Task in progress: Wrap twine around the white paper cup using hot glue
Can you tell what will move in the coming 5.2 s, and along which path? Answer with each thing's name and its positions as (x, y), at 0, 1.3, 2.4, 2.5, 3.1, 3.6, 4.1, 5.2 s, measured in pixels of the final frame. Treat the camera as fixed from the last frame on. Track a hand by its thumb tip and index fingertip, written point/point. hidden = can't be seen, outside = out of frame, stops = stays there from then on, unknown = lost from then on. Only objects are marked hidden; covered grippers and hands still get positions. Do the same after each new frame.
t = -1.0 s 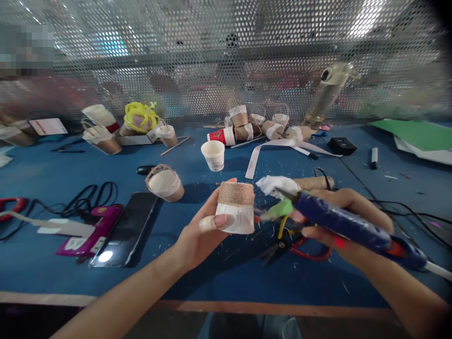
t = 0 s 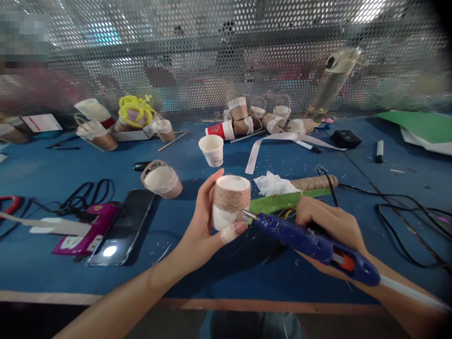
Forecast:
twine-wrapped white paper cup: (231, 202) (231, 202) (231, 201) (229, 201) (229, 200) (229, 201) (236, 203) (240, 208)
blue hot glue gun: (311, 245) (309, 248) (310, 244) (311, 240) (311, 232) (311, 217) (297, 203) (303, 198)
left hand: (244, 225)/(223, 174) (244, 226)/(217, 174) (237, 222)/(222, 173) (234, 219)/(221, 173) (230, 217)/(224, 172) (231, 213)/(225, 173) (248, 217)/(230, 178) (252, 227)/(236, 183)
right hand: (293, 231)/(308, 237) (298, 222)/(309, 239) (296, 229)/(309, 235) (294, 232)/(312, 235) (294, 227)/(314, 232) (295, 220)/(312, 228) (266, 221)/(269, 203) (269, 213)/(275, 217)

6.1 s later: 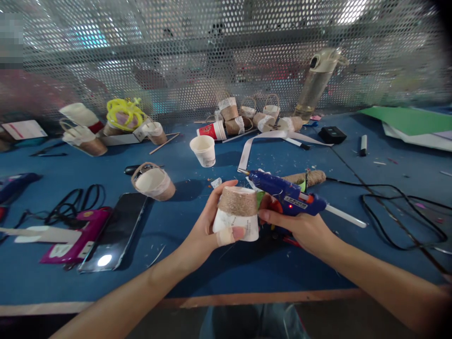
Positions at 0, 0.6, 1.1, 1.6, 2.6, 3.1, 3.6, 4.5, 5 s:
twine-wrapped white paper cup: (237, 213) (225, 212) (226, 217) (228, 218) (230, 217) (230, 206) (242, 226) (176, 206) (199, 258)
blue hot glue gun: (285, 192) (293, 181) (307, 174) (314, 169) (305, 171) (303, 188) (296, 194) (327, 167) (324, 183)
spool of brown twine: (307, 178) hidden hidden hidden (295, 179) (287, 192) (290, 182) (294, 165) (278, 187)
crumpled white tissue: (264, 181) (264, 181) (264, 181) (264, 181) (264, 181) (260, 185) (256, 189) (248, 181) (250, 237)
light green paper strip: (261, 199) (268, 198) (265, 176) (271, 173) (272, 227) stops
left hand: (242, 230)/(234, 184) (225, 232)/(228, 180) (224, 241)/(231, 183) (226, 241)/(231, 183) (230, 243)/(231, 182) (236, 225)/(226, 177) (249, 262)/(243, 196) (191, 228)/(164, 176) outside/(202, 189)
right hand: (258, 210)/(264, 217) (282, 189)/(285, 188) (291, 178)/(296, 176) (295, 174)/(298, 170) (302, 185)/(307, 179) (296, 197)/(294, 188) (294, 202)/(287, 192) (310, 177)/(317, 167) (299, 198)/(302, 187)

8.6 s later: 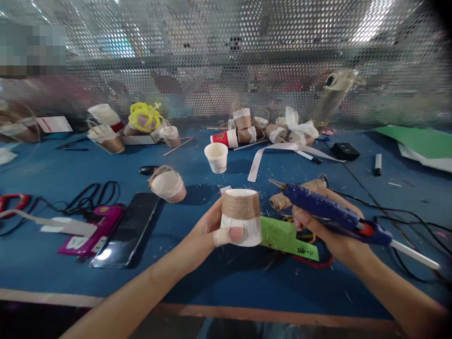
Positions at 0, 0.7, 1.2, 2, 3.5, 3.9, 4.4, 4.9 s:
twine-wrapped white paper cup: (241, 217) (223, 195) (232, 210) (231, 210) (236, 209) (243, 213) (243, 217) (248, 220)
blue hot glue gun: (333, 213) (313, 218) (316, 239) (316, 249) (324, 218) (311, 214) (310, 205) (304, 206)
left hand: (240, 231)/(246, 198) (218, 196)/(227, 182) (230, 219)/(232, 181) (233, 222)/(226, 181) (235, 214)/(233, 185) (243, 220)/(238, 188) (244, 223)/(238, 192) (248, 227)/(243, 195)
right hand: (295, 215)/(300, 217) (282, 220)/(293, 225) (288, 236)/(303, 242) (291, 239)/(311, 245) (287, 219)/(290, 213) (273, 226)/(283, 219) (277, 214)/(286, 220) (273, 215)/(281, 214)

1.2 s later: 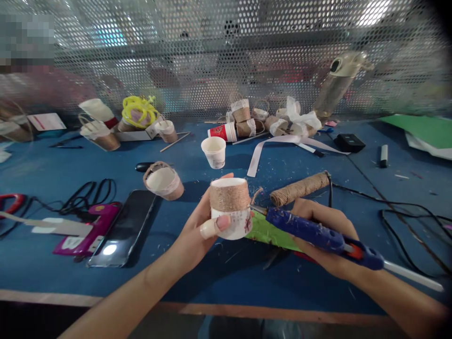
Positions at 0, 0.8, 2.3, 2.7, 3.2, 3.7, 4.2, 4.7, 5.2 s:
twine-wrapped white paper cup: (230, 207) (229, 207) (235, 206) (241, 210) (242, 215) (247, 217) (249, 217) (209, 183) (202, 180)
blue hot glue gun: (319, 236) (319, 246) (328, 214) (314, 210) (312, 201) (306, 202) (302, 205) (288, 232) (294, 237)
light green paper strip: (273, 232) (273, 232) (273, 232) (273, 232) (273, 232) (273, 232) (273, 232) (273, 232) (257, 225)
left hand: (227, 217)/(230, 177) (231, 221)/(224, 177) (233, 212)/(231, 180) (242, 217)/(236, 184) (243, 221)/(237, 188) (247, 225)/(242, 191) (248, 224)/(247, 193) (201, 182)/(209, 178) (195, 180)/(203, 173)
right hand: (290, 233)/(305, 239) (292, 236)/(314, 242) (288, 215)/(292, 209) (274, 223)/(284, 216) (277, 210)/(287, 217) (273, 212)/(282, 210) (272, 213)/(280, 209) (278, 242)/(285, 229) (292, 242)/(287, 237)

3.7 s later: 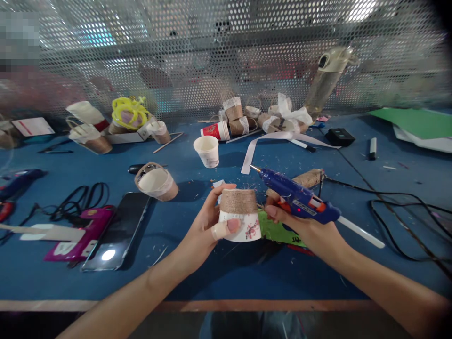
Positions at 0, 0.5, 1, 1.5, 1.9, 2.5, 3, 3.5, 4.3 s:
twine-wrapped white paper cup: (239, 214) (242, 214) (201, 182) (194, 179) (197, 181) (224, 203) (226, 207) (216, 224) (225, 208)
blue hot glue gun: (297, 196) (293, 200) (281, 227) (286, 231) (391, 202) (337, 172) (295, 197) (288, 193) (349, 197)
light green paper strip: (274, 229) (274, 229) (274, 229) (250, 220) (304, 227) (278, 158) stops
left hand: (239, 221)/(234, 189) (241, 220)/(239, 190) (192, 182)/(201, 177) (186, 180)/(195, 173) (189, 180)/(197, 174) (217, 209)/(224, 180) (224, 215)/(226, 182) (197, 238)/(228, 185) (217, 217)/(223, 176)
right hand: (265, 207)/(274, 205) (264, 208)/(272, 204) (271, 237)/(278, 224) (285, 236)/(280, 232) (330, 225)/(339, 214) (299, 180)/(304, 182) (266, 214)/(269, 194) (267, 209)/(269, 196) (304, 193)/(309, 194)

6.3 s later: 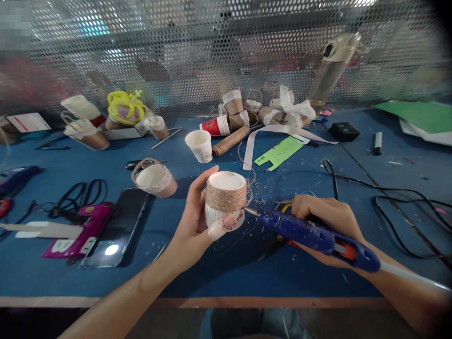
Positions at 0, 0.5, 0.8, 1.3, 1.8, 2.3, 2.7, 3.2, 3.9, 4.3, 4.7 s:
twine-wrapped white paper cup: (225, 201) (226, 201) (226, 201) (227, 201) (226, 199) (225, 200) (238, 206) (244, 212) (234, 204) (236, 206) (237, 209)
blue hot glue gun: (314, 237) (315, 237) (316, 234) (315, 238) (313, 230) (312, 230) (318, 205) (298, 214) (309, 204) (320, 203) (311, 201)
left hand: (233, 220)/(217, 171) (233, 218)/(218, 172) (225, 216)/(217, 172) (232, 214)/(222, 170) (221, 206)/(215, 166) (226, 212)/(220, 170) (238, 217)/(236, 180) (243, 220)/(244, 187) (247, 216)/(227, 177) (249, 220)/(233, 182) (245, 221)/(234, 184)
right hand: (293, 231)/(309, 231) (292, 231)/(308, 231) (297, 229)/(311, 229) (294, 232)/(311, 231) (295, 226)/(312, 227) (294, 228)/(312, 228) (274, 217)/(284, 205) (272, 222)/(284, 215) (273, 214)/(279, 210) (278, 210)/(286, 208) (273, 210)/(283, 209)

